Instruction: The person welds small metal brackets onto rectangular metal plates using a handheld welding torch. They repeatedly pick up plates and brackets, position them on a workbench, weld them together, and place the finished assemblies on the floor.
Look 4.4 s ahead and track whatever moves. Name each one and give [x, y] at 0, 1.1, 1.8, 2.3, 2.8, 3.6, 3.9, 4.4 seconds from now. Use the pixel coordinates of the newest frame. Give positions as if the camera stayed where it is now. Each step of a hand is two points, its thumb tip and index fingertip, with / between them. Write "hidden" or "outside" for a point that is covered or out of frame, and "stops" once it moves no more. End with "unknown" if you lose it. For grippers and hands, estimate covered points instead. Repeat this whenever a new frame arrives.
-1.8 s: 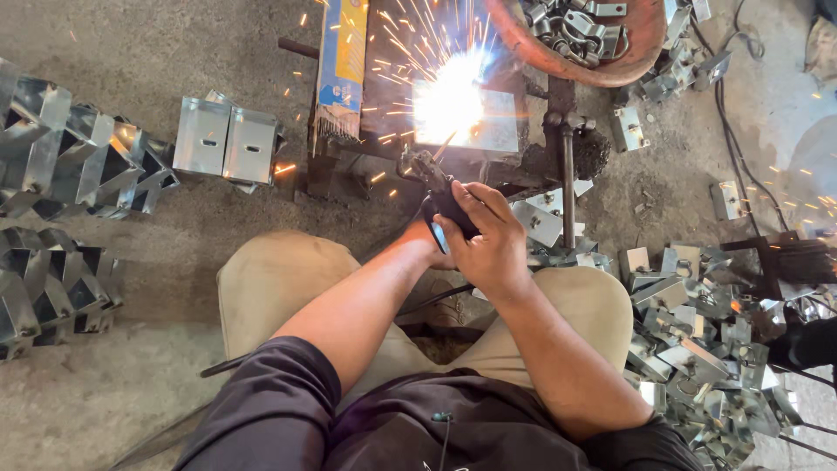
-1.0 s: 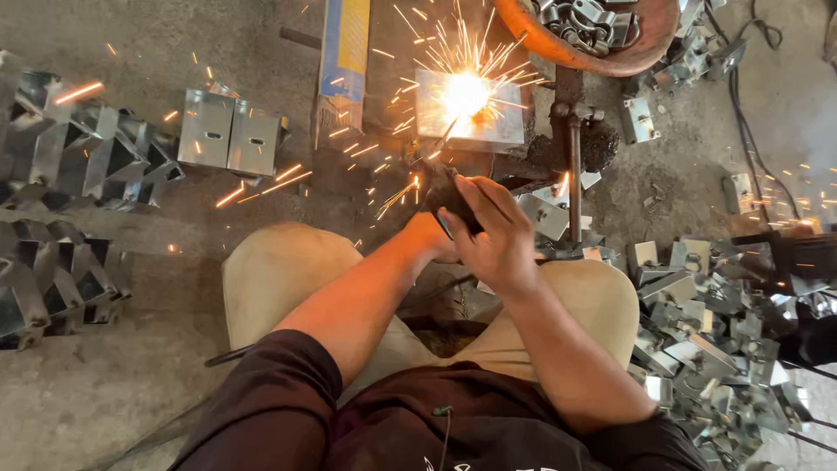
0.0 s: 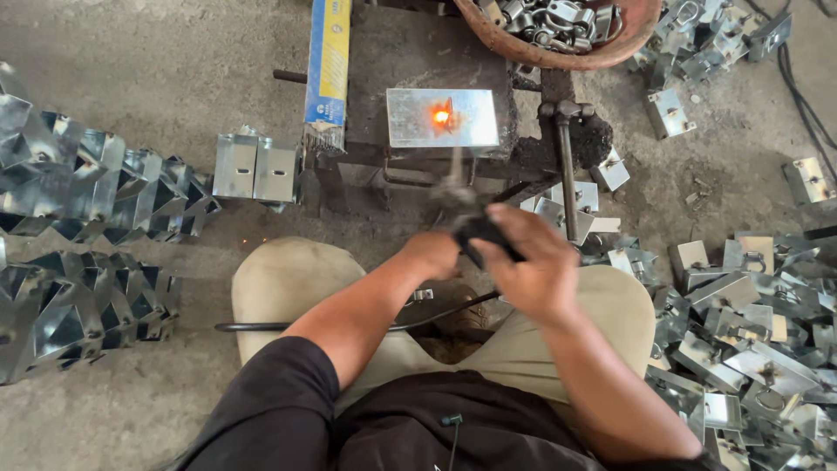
black welding torch (electrode holder): [476, 225] [442, 206] [656, 222] [623, 326] [607, 321] [648, 324] hidden hidden
rectangular slotted metal plate: [442, 118] [442, 118] [442, 118] [435, 96] [589, 174] hidden hidden hidden
left hand: [464, 276]/[460, 252] [456, 267]/[457, 241] [452, 232]/[454, 194] [403, 146]/[401, 61] [663, 159]/[731, 43] [337, 202]/[328, 175] [272, 244]/[262, 234] [294, 254]/[287, 242]
right hand: [485, 240]/[504, 210] [432, 219]/[434, 187] [705, 219]/[659, 204] [630, 321]/[610, 315] [622, 336]/[611, 344] [691, 297]/[683, 297] [613, 224]/[611, 220] [479, 273]/[480, 254]

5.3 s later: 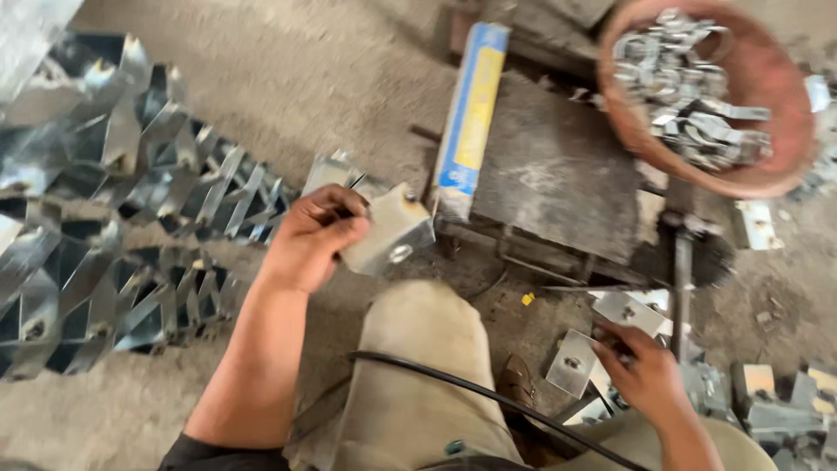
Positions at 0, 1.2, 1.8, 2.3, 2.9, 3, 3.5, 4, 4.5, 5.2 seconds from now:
rectangular slotted metal plate: [387, 230] [568, 246] [576, 252] [583, 259] [583, 259] [583, 259] [588, 247] [585, 245] [574, 254] [611, 257]
small metal bracket with ring: hidden hidden [714, 126] [691, 47] [692, 258] [648, 222] [600, 220] [597, 216] [590, 216] [632, 226]
ball-peen hammer: [683, 277] [683, 277] [683, 277] [683, 277] [683, 277] [719, 262] [690, 254] outside [650, 328] [724, 276]
left hand: [366, 226]/[361, 218] [551, 213]/[528, 209] [721, 143]/[698, 123] [717, 86]/[680, 66] [703, 232]/[692, 234] [665, 203]/[651, 199] [617, 198]/[605, 190] [615, 195]/[608, 189] [606, 194]/[603, 184] [626, 206]/[634, 195]
right hand: [595, 346]/[601, 325] [604, 305]/[592, 290] [597, 296]/[582, 281] [612, 295]/[595, 280] [662, 290]/[724, 272] [659, 288]/[717, 273] [666, 296]/[691, 277] outside [629, 364]/[641, 341] [684, 303]/[698, 283]

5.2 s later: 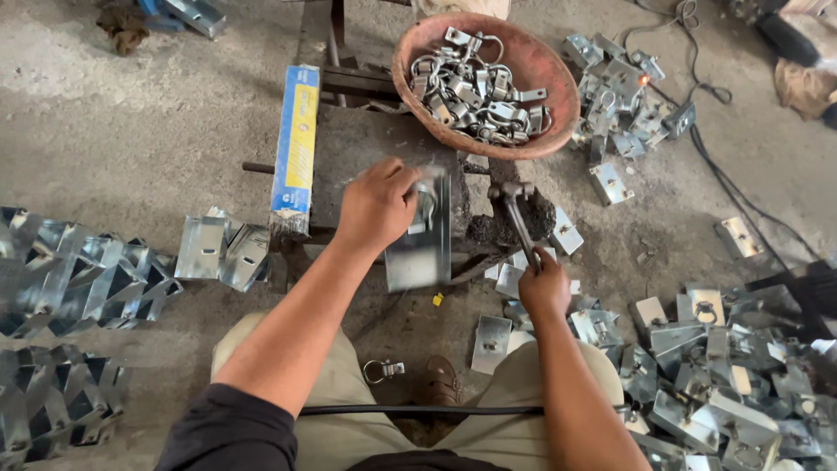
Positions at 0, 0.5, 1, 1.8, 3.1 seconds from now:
black welding torch (electrode holder): hidden hidden hidden [541, 229] [506, 243]
rectangular slotted metal plate: [418, 235] [413, 182] [405, 180] stops
left hand: [412, 191]/[412, 180] [419, 224]/[418, 202] [408, 170]/[405, 167] [400, 170]/[401, 165] [396, 168]/[398, 165]
right hand: [529, 265]/[536, 245] [592, 291]/[604, 277] [617, 394]/[595, 390] [511, 249]/[556, 221] [490, 264]/[516, 234]

